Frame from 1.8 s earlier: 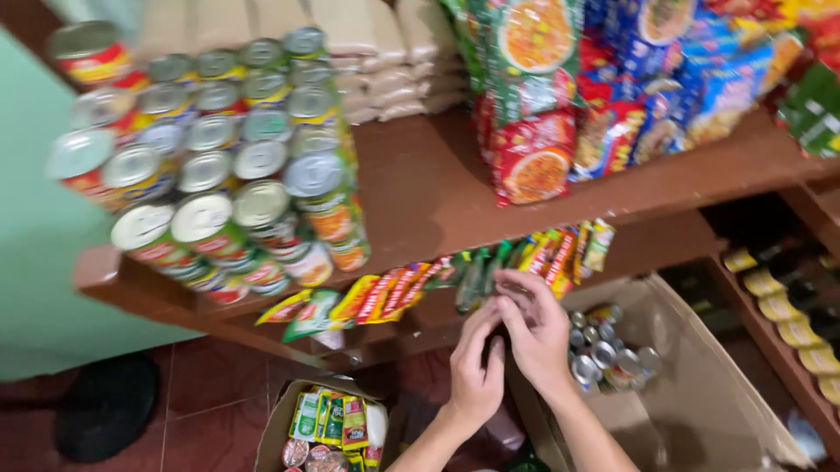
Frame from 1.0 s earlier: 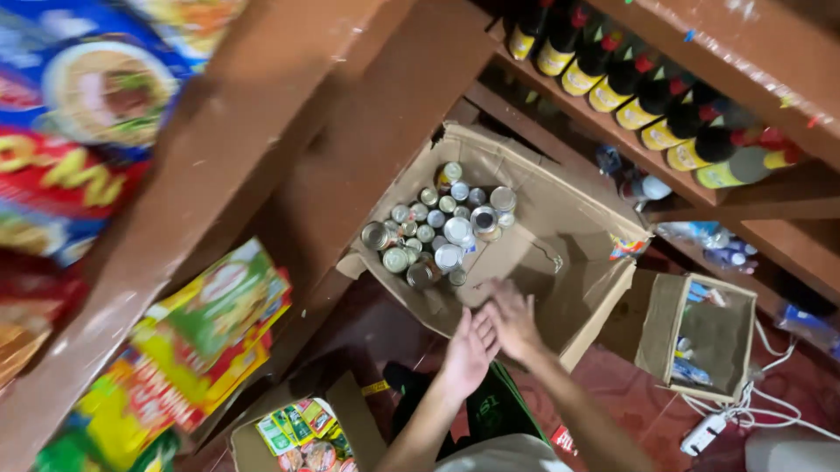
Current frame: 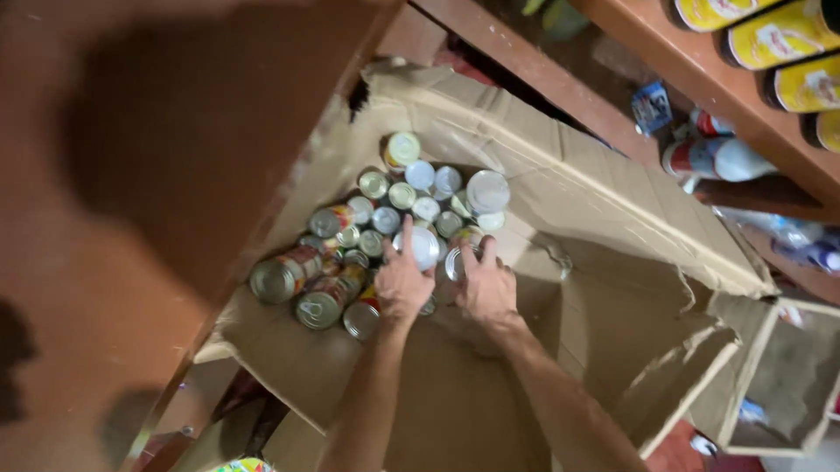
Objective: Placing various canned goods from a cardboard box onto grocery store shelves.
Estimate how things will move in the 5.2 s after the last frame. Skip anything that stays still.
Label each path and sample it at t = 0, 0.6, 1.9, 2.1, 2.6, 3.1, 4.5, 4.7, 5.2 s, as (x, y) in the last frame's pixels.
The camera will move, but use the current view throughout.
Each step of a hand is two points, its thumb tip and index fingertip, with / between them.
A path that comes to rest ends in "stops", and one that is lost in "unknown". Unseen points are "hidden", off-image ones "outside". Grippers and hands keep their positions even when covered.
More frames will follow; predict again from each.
large yellow and red can: (465, 254) (514, 281) (514, 278) (525, 276) (525, 293) stops
large yellow can with silver lid: (417, 248) (483, 286) (481, 296) (484, 294) (488, 310) stops
yellow can with pull-tab lid: (408, 291) (408, 291) (468, 331) (463, 325) (449, 310) (440, 336) stops
left hand: (432, 267)/(404, 216) (468, 299)/(487, 266) (492, 338)/(492, 326) (482, 333)/(480, 320) (460, 332)/(456, 297) (439, 282)/(419, 254) unknown
right hand: (459, 292)/(462, 239) (494, 299)/(527, 275) (495, 313)/(487, 279) (490, 299)/(491, 278) (461, 270)/(443, 238) (447, 275)/(448, 238) unknown

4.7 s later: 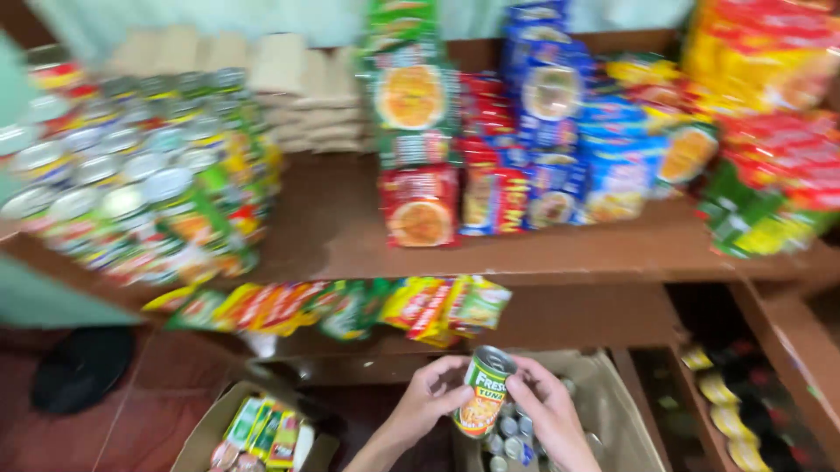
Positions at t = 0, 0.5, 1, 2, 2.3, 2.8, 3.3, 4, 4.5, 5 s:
green Fresca tuna can: (483, 392) (362, 317) (295, 182) (280, 132) stops
left hand: (471, 392)/(479, 365) (348, 329)/(346, 302) (297, 203)/(279, 184) (297, 157)/(284, 150) (303, 159)/(290, 156) (355, 218)/(352, 179) (617, 413)/(626, 382) (531, 457)/(532, 453) (522, 465)/(528, 448) (538, 449)/(542, 437)
right hand: (512, 380)/(499, 363) (370, 343)/(384, 309) (301, 203)/(321, 178) (292, 157)/(302, 134) (311, 155)/(311, 142) (372, 226)/(378, 189) (607, 419)/(620, 393) outside outside/(563, 466) (569, 449)/(577, 443)

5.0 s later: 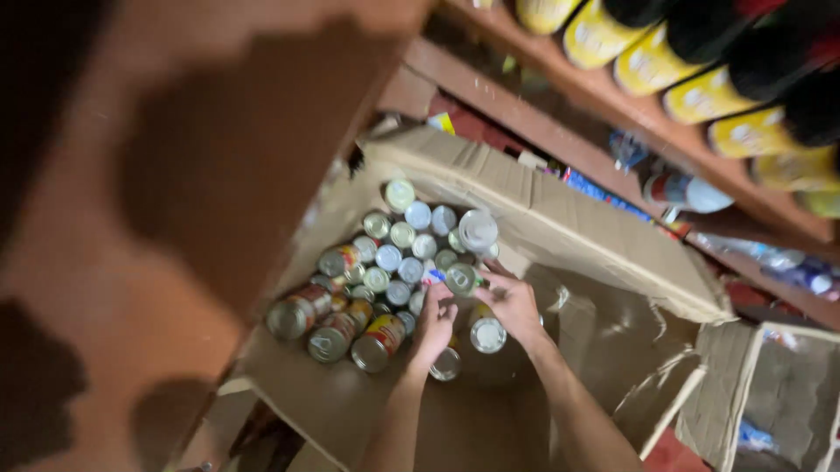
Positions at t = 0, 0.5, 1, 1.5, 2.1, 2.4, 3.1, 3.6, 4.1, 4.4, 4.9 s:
green Fresca tuna can: (462, 279) (486, 415) hidden hidden hidden hidden hidden hidden hidden hidden hidden
left hand: (453, 307)/(446, 288) outside/(445, 436) unknown
right hand: (476, 293)/(479, 272) (534, 419)/(531, 395) unknown

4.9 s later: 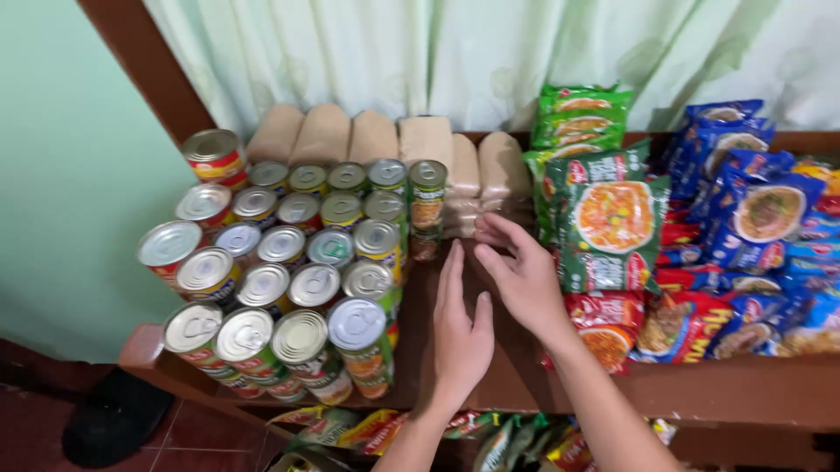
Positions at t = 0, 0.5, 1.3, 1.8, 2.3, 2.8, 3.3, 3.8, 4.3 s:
green 555 sardines can: hidden hidden hidden outside outside outside outside outside (682, 452)
left hand: (486, 293)/(461, 245) outside/(784, 458) outside outside outside outside outside outside outside/(643, 420)
right hand: (483, 249)/(489, 215) outside/(821, 425) outside outside outside outside outside outside outside/(682, 407)

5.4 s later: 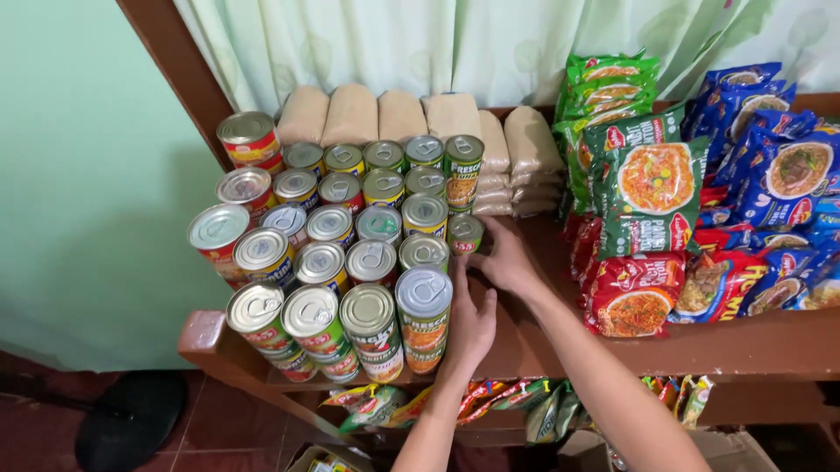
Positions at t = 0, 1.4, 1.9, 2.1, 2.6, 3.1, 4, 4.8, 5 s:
green Fresca tuna can: outside outside outside outside outside outside outside (803, 433) (707, 397)
left hand: (494, 291)/(461, 253) (836, 468)/(819, 401) outside outside outside outside outside (781, 418)/(769, 391) (693, 392)/(680, 359)
right hand: (464, 260)/(475, 217) (811, 435)/(807, 407) outside outside outside outside outside outside (713, 423)/(724, 372)

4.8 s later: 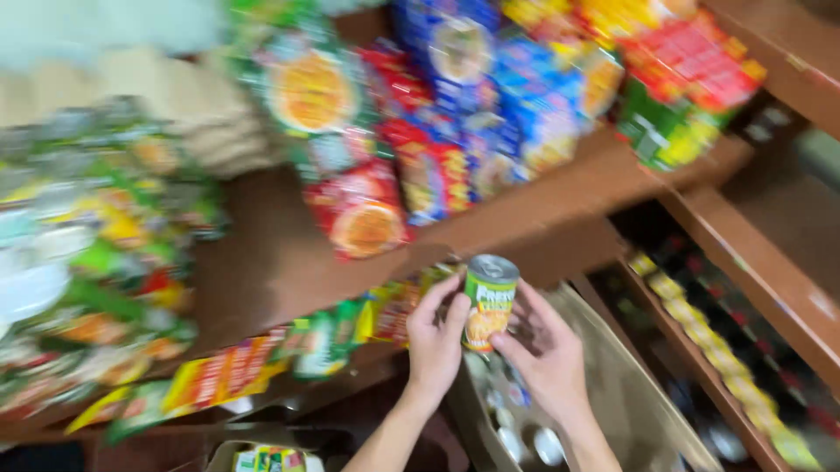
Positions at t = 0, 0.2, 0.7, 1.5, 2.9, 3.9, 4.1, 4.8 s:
green Fresca tuna can: (487, 304) (395, 304) (199, 215) (161, 170) (174, 175) hidden hidden hidden
left hand: (464, 299)/(462, 277) (372, 306)/(363, 278) (200, 268)/(170, 240) (228, 248)/(167, 218) (229, 251)/(164, 224) (632, 361)/(642, 331) (600, 371)/(599, 366) (523, 387)/(519, 388)
right hand: (494, 337)/(515, 281) (396, 327)/(411, 276) (193, 250)/(206, 186) (159, 202)/(162, 145) (196, 218)/(193, 168) (651, 336)/(634, 310) (638, 378)/(606, 362) (541, 392)/(538, 392)

